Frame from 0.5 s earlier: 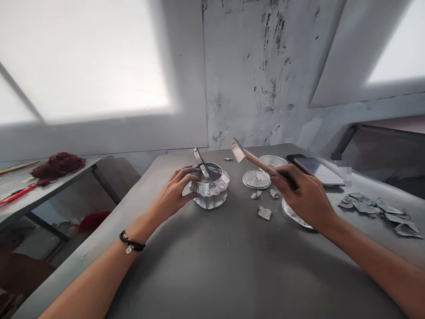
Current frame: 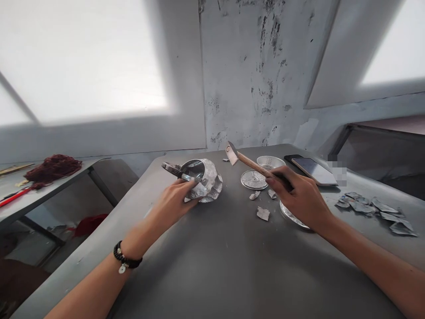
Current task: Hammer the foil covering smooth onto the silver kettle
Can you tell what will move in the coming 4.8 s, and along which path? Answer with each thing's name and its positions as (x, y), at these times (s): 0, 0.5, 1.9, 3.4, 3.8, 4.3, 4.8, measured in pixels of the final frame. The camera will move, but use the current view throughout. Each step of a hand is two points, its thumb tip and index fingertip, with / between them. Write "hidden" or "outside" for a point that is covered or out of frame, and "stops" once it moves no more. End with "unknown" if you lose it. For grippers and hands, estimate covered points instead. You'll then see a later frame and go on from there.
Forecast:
foil-covered silver kettle: (201, 181) (199, 190) hidden (212, 202) (218, 202) stops
wooden-handled hammer: (254, 166) (250, 169) (249, 170) (220, 231) (214, 247) (212, 248) (215, 253)
left hand: (197, 197)/(197, 191) (190, 210)/(204, 210) unknown
right hand: (265, 177)/(271, 183) (261, 181)/(267, 185) (259, 184)/(262, 189) (242, 228)/(241, 226) (235, 244)/(236, 232) (234, 242)/(238, 233) (236, 245)/(241, 234)

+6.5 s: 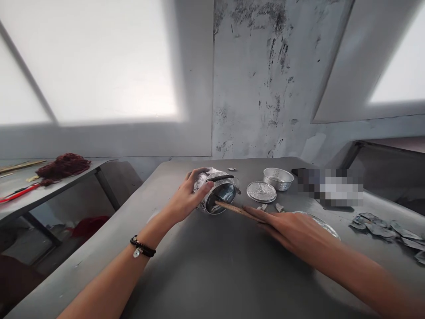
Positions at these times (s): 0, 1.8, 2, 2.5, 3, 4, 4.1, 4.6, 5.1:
wooden-handled hammer: (239, 211) (233, 208) (234, 205) (232, 207) (234, 206) (231, 206) (232, 204) stops
right hand: (264, 224)/(244, 206) (261, 228)/(238, 209) (263, 227)/(237, 207) (265, 228)/(236, 204) (270, 229)/(238, 206) (261, 225)/(233, 203) stops

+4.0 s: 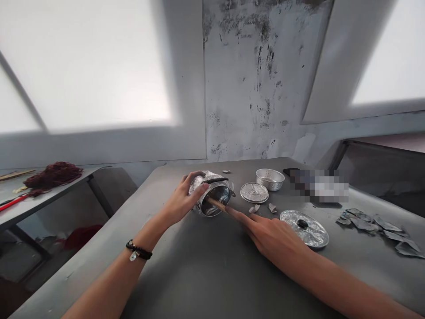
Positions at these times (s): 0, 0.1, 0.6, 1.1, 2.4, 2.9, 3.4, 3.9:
right hand: (255, 227)/(226, 205) (256, 226)/(226, 206) (256, 226)/(225, 203) (258, 227)/(228, 205) (256, 225)/(230, 201) (258, 226)/(229, 201) (261, 227)/(230, 201) (262, 224)/(231, 198)

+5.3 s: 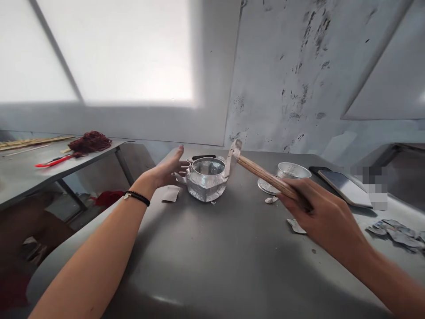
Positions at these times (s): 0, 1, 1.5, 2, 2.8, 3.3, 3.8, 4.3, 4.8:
foil-covered silver kettle: (207, 179) (212, 176) (216, 177) stops
wooden-handled hammer: (262, 174) (249, 221) (256, 181) (251, 184) (254, 183) (252, 182) (254, 183) (255, 185) (254, 187)
left hand: (183, 145)/(192, 164) (226, 176)/(207, 173) (229, 159)/(219, 166) (230, 159)/(218, 165) (228, 162)/(215, 168) (225, 162)/(217, 167) (226, 164)/(217, 166) (226, 163)/(212, 167) (227, 165)/(214, 170)
right hand: (281, 196)/(278, 187) (273, 216)/(273, 211) (275, 196)/(271, 198) (271, 201)/(269, 199) (273, 201)/(271, 198) (273, 200)/(273, 199) (274, 200)/(273, 199) (274, 202)/(273, 202) (273, 203)/(274, 204)

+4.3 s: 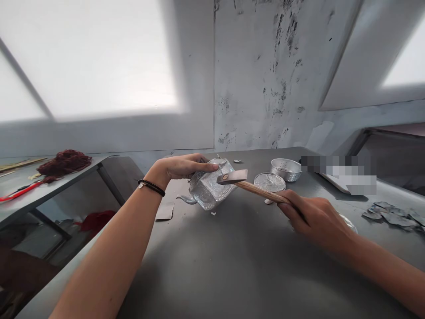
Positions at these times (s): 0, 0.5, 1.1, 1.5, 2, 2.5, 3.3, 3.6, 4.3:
wooden-handled hammer: (254, 189) (253, 191) (250, 193) (254, 188) (253, 189) (253, 193) (254, 193) (256, 194) (257, 202)
left hand: (222, 171)/(207, 176) (223, 173)/(210, 180) (223, 172)/(208, 179) (224, 171)/(210, 180) (224, 174)/(209, 181) (229, 178)/(207, 180) (226, 176)/(212, 182) (227, 178)/(212, 183) (226, 187)/(212, 191)
right hand: (277, 205)/(275, 204) (276, 206)/(277, 206) (276, 205)/(275, 204) (279, 203)/(278, 204) (277, 205)/(278, 205) (279, 207)/(279, 207) (280, 206)/(282, 206) (282, 204)/(287, 207) (288, 205)/(293, 209)

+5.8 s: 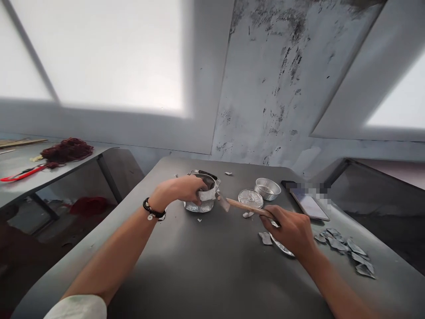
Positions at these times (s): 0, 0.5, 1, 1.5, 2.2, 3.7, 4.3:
foil-covered silver kettle: (201, 193) (209, 194) (211, 189) (211, 189) (211, 189) (209, 193) (209, 194)
wooden-handled hammer: (246, 207) (243, 211) (249, 238) (247, 236) (235, 233) (233, 228) (233, 228)
left hand: (200, 205)/(200, 199) (210, 185)/(212, 180) (218, 272)/(243, 235) (225, 258)/(243, 228) (221, 224)/(232, 206) (207, 202)/(212, 172) (207, 200)/(211, 171)
right hand: (263, 214)/(267, 217) (261, 216)/(264, 215) (258, 218)/(256, 217) (263, 222)/(246, 213) (252, 227)/(253, 225) stops

